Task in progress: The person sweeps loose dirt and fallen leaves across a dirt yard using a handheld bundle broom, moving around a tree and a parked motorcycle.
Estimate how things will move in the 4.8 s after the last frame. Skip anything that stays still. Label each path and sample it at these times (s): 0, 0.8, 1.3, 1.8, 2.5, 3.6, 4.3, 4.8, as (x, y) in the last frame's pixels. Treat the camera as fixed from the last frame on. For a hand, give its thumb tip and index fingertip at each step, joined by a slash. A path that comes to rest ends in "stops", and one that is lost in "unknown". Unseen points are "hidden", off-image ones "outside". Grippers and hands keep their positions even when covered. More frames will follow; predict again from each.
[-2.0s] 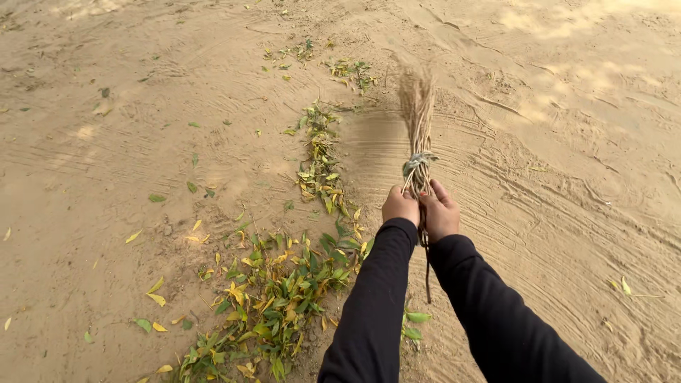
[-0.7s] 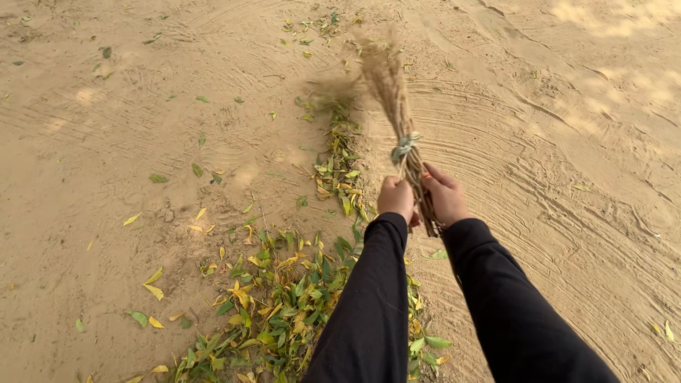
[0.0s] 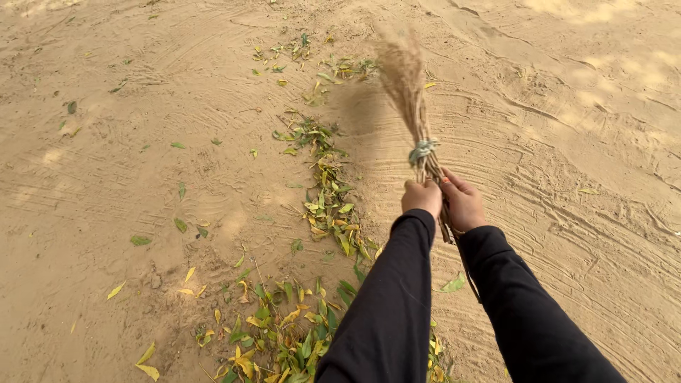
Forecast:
straw bundle broom: (420, 140) (522, 110) (341, 147) (363, 137) (386, 126) (375, 90) (415, 79) (339, 129)
left hand: (427, 180)/(417, 187) (524, 163)/(519, 167) (367, 189)/(366, 192) (370, 174)/(371, 177) (387, 162)/(386, 166) (374, 136)/(373, 138) (425, 131)/(423, 132) (383, 156)/(379, 165)
right hand: (446, 182)/(442, 170) (553, 159)/(549, 145) (379, 176)/(375, 167) (383, 166)/(379, 159) (400, 155)/(397, 149) (391, 137)/(395, 119) (438, 122)/(438, 108) (388, 145)/(379, 136)

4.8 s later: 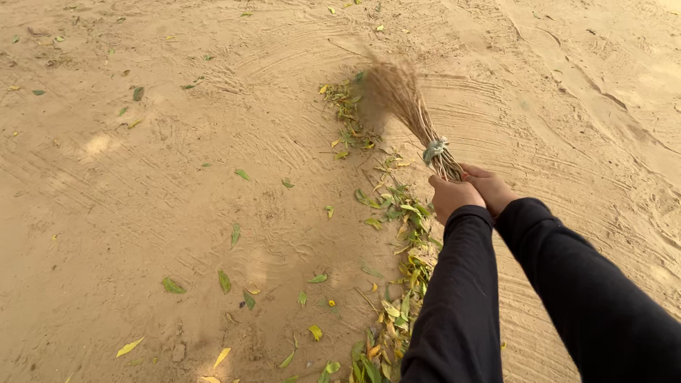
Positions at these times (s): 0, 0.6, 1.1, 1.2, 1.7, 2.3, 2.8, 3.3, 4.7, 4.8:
straw bundle broom: (427, 138) (493, 169) (413, 150) (417, 155) (414, 126) (395, 132) (380, 168) (488, 155) (332, 140) (349, 137)
left hand: (459, 176)/(450, 184) (478, 194)/(477, 201) (412, 182)/(405, 187) (407, 183)/(402, 190) (410, 171)/(411, 177) (386, 186)/(386, 191) (380, 206)/(380, 212) (469, 185)/(465, 189) (344, 175)/(344, 178) (347, 170)/(347, 174)
right hand: (466, 172)/(460, 162) (496, 189)/(487, 187) (427, 183)/(424, 177) (422, 188)/(418, 189) (428, 166)/(431, 154) (405, 181)/(408, 168) (396, 203)/(397, 192) (488, 199)/(492, 190) (359, 166)/(356, 157) (364, 166)/(362, 162)

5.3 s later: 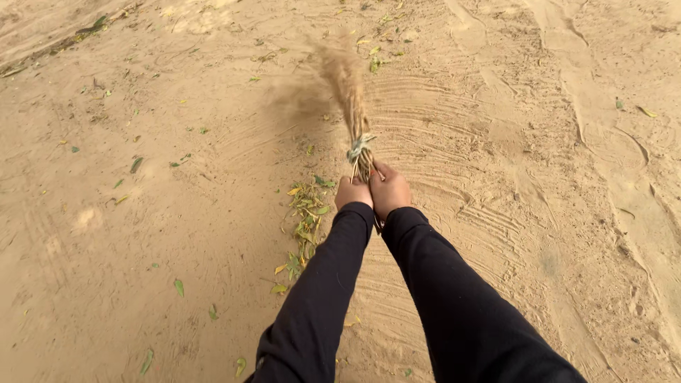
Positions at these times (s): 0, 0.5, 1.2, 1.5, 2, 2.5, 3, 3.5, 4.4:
straw bundle broom: (358, 134) (535, 158) (479, 184) (547, 200) (505, 166) (410, 180) (429, 174) (613, 270) outside
left hand: (356, 179)/(356, 184) (505, 185)/(504, 191) (505, 237)/(485, 237) (535, 240)/(524, 246) (549, 214)/(546, 226) (419, 226)/(423, 236) (420, 214)/(425, 226) (562, 305)/(552, 308) outside
right hand: (374, 174)/(377, 162) (527, 204)/(538, 196) (511, 238)/(506, 222) (543, 240)/(533, 237) (565, 214)/(551, 198) (437, 220)/(434, 203) (431, 207)/(437, 205) (586, 315)/(582, 311) outside

